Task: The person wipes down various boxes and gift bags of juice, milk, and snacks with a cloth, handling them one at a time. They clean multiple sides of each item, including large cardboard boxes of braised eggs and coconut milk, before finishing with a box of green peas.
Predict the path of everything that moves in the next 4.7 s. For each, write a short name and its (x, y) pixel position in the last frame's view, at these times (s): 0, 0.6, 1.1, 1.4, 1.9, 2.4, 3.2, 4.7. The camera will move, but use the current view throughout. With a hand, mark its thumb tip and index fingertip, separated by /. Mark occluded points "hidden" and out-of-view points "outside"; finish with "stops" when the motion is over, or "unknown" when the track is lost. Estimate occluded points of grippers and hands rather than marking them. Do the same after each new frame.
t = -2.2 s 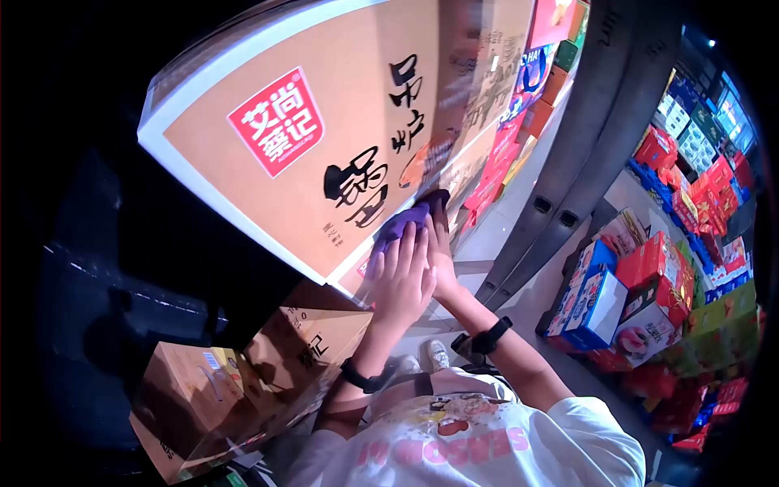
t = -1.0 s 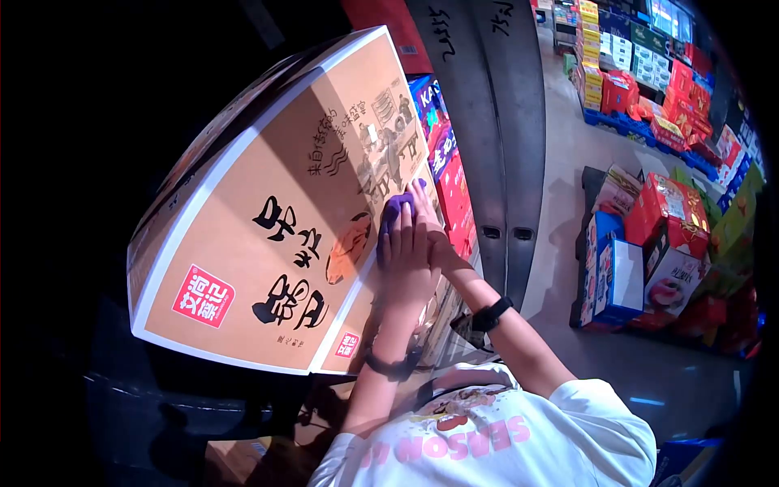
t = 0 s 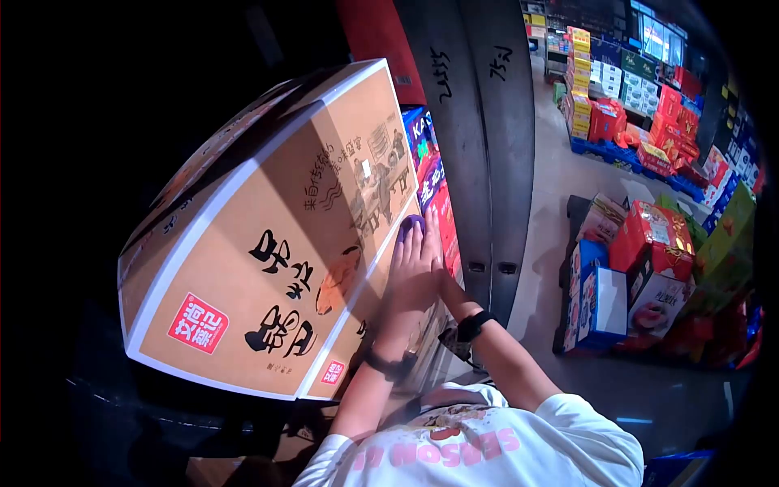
purple cleaning cloth: (413, 231) (409, 280) (393, 322) (375, 355) (348, 399) (314, 392) (282, 365) (294, 371)
left hand: (436, 254)/(427, 223) (427, 299)/(415, 270) (414, 352)/(394, 327) (393, 385)/(378, 364) (373, 411)/(351, 397) (313, 406)/(334, 394) (289, 380)/(264, 359) (301, 380)/(281, 359)
right hand: (422, 253)/(427, 225) (417, 297)/(423, 273) (397, 322)/(405, 303) (383, 365)/(378, 343) (371, 410)/(347, 399) (350, 429)/(318, 419) (319, 403)/(303, 382) (317, 403)/(305, 381)

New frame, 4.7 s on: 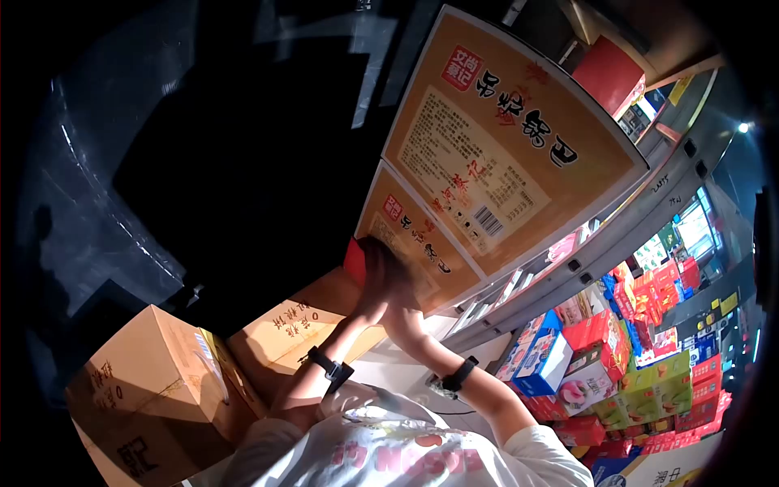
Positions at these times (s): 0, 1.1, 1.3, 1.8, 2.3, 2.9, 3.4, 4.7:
purple cleaning cloth: (382, 258) (425, 283) (445, 304) (517, 359) (581, 352) (622, 379) (629, 397) (666, 382)
left hand: (399, 272)/(373, 238) (438, 324)/(432, 284) (446, 325)/(440, 291) (510, 353)/(509, 340) (579, 349)/(576, 348) (616, 372)/(614, 375) (630, 389)/(630, 390) (658, 385)/(665, 377)
right hand: (378, 304)/(385, 274) (431, 332)/(431, 315) (444, 331)/(448, 315) (533, 352)/(541, 341) (586, 353)/(585, 349) (632, 382)/(631, 382) (634, 409)/(638, 409) (662, 390)/(671, 381)

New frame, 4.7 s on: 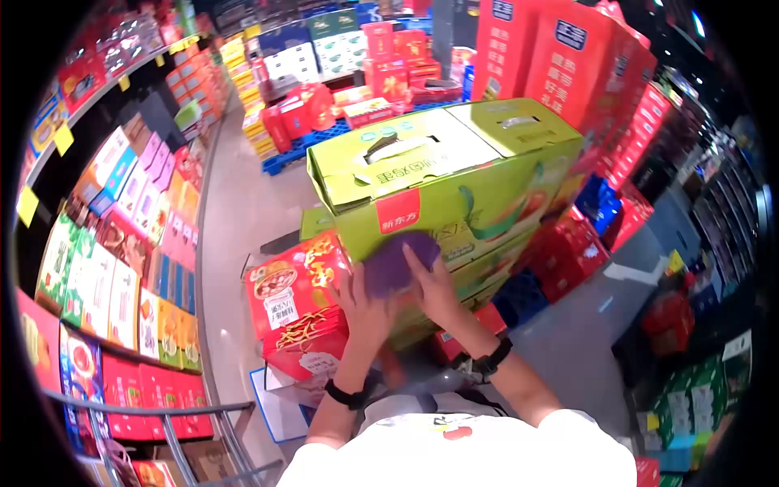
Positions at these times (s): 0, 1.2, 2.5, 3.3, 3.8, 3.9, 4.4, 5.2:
purple cleaning cloth: (399, 262) (427, 271) (453, 258) (487, 236) (531, 212) (524, 225) (549, 222) (587, 133)
left hand: (390, 291)/(374, 268) (410, 287)/(401, 268) (442, 270)/(446, 246) (468, 250)/(472, 236) (512, 228)/(519, 212) (510, 241)/(514, 224) (545, 239)/(550, 224) (586, 154)/(585, 129)
right hand: (420, 281)/(405, 248) (456, 271)/(439, 249) (472, 254)/(473, 233) (504, 234)/(502, 221) (543, 208)/(543, 197) (538, 222)/(539, 210) (566, 227)/(567, 213) (589, 147)/(595, 125)

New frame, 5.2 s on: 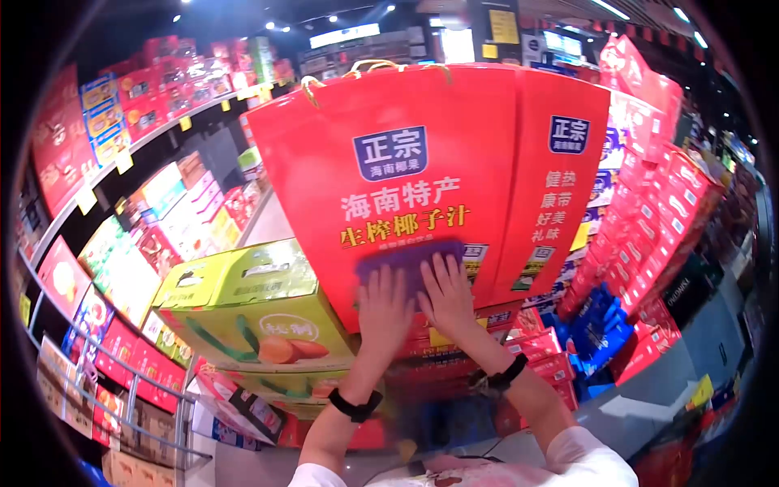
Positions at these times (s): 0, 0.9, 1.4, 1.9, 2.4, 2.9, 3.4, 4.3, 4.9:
purple cleaning cloth: (410, 267) (404, 200) (406, 240) (394, 305) (387, 293) (374, 251) (399, 267) (429, 218) (458, 210)
left hand: (410, 295)/(396, 263) (405, 232)/(393, 190) (405, 267)/(393, 232) (411, 324)/(383, 302) (404, 322)/(380, 301) (404, 286)/(371, 259) (424, 303)/(397, 272) (436, 265)/(427, 228) (455, 258)/(452, 223)
right hand: (421, 286)/(422, 255) (412, 229)/(415, 186) (412, 263)/(413, 227) (411, 318)/(393, 300) (406, 314)/(385, 294) (396, 278)/(374, 256) (417, 287)/(398, 264) (443, 246)/(437, 218) (470, 241)/(466, 208)

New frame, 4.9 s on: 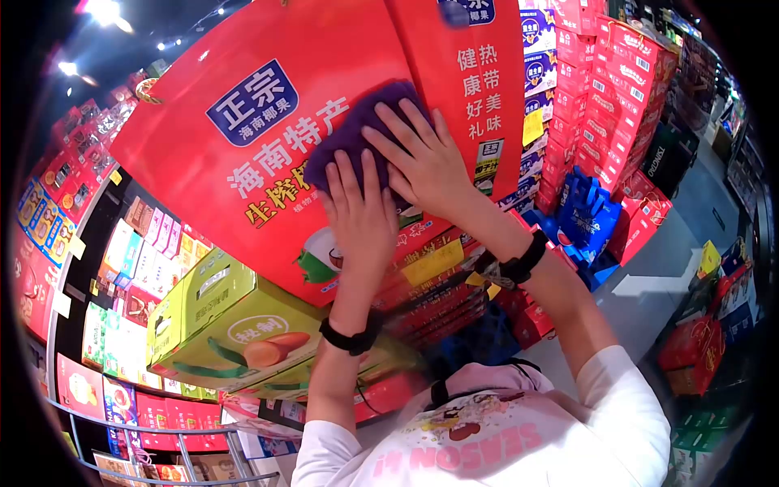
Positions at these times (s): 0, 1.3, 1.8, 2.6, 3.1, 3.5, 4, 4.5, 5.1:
purple cleaning cloth: (366, 136) (476, 133) (454, 73) (281, 108) (324, 140) (248, 188) (356, 178) (358, 234) (363, 247)
left hand: (388, 191)/(366, 153) (480, 175)/(480, 134) (443, 100)/(454, 52) (288, 140)/(239, 116) (322, 182)/(285, 149) (264, 219)/(224, 195) (359, 216)/(339, 184) (369, 263)/(348, 234) (373, 274)/(348, 246)
right hand: (394, 165)/(372, 131) (476, 164)/(488, 127) (456, 107)/(476, 59) (294, 149)/(272, 101) (335, 179)/(316, 130) (276, 222)/(247, 185) (367, 211)/(354, 170) (376, 256)/(358, 226) (380, 267)/(361, 238)

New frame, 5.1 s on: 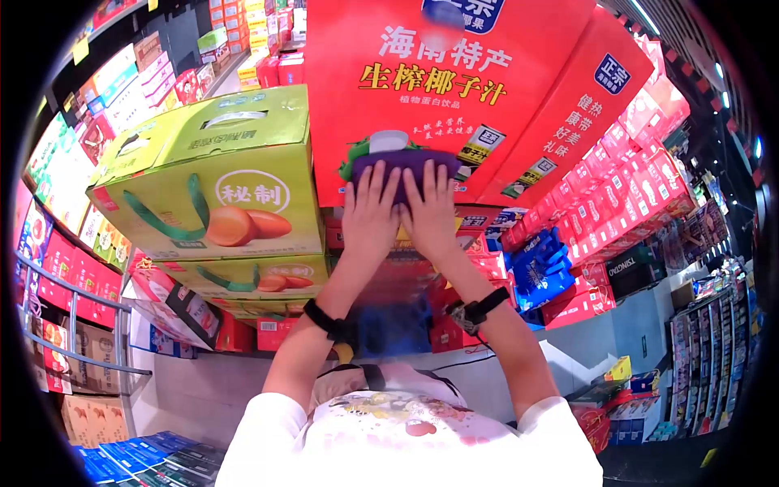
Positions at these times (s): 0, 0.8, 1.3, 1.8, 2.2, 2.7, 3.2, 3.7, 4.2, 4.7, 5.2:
purple cleaning cloth: (404, 173) (456, 146) (406, 120) (453, 110) (397, 91) (460, 69) (419, 166) (341, 243) (300, 327) (305, 333) (268, 335)
left hand: (395, 202)/(395, 164) (454, 177)/(456, 134) (419, 143)/(417, 98) (447, 144)/(439, 96) (404, 120)/(403, 73) (460, 103)/(461, 53) (410, 200)/(410, 162) (366, 277)/(353, 248) (316, 342)/(299, 328) (315, 345)/(303, 335) (275, 340)/(264, 331)
right hand: (404, 200)/(409, 164) (455, 175)/(465, 137) (419, 151)/(428, 111) (443, 140)/(464, 99) (402, 125)/(415, 80) (445, 86)/(475, 48) (403, 186)/(417, 156) (350, 259)/(348, 235) (312, 337)/(300, 321) (324, 350)/(310, 335) (279, 342)/(265, 327)

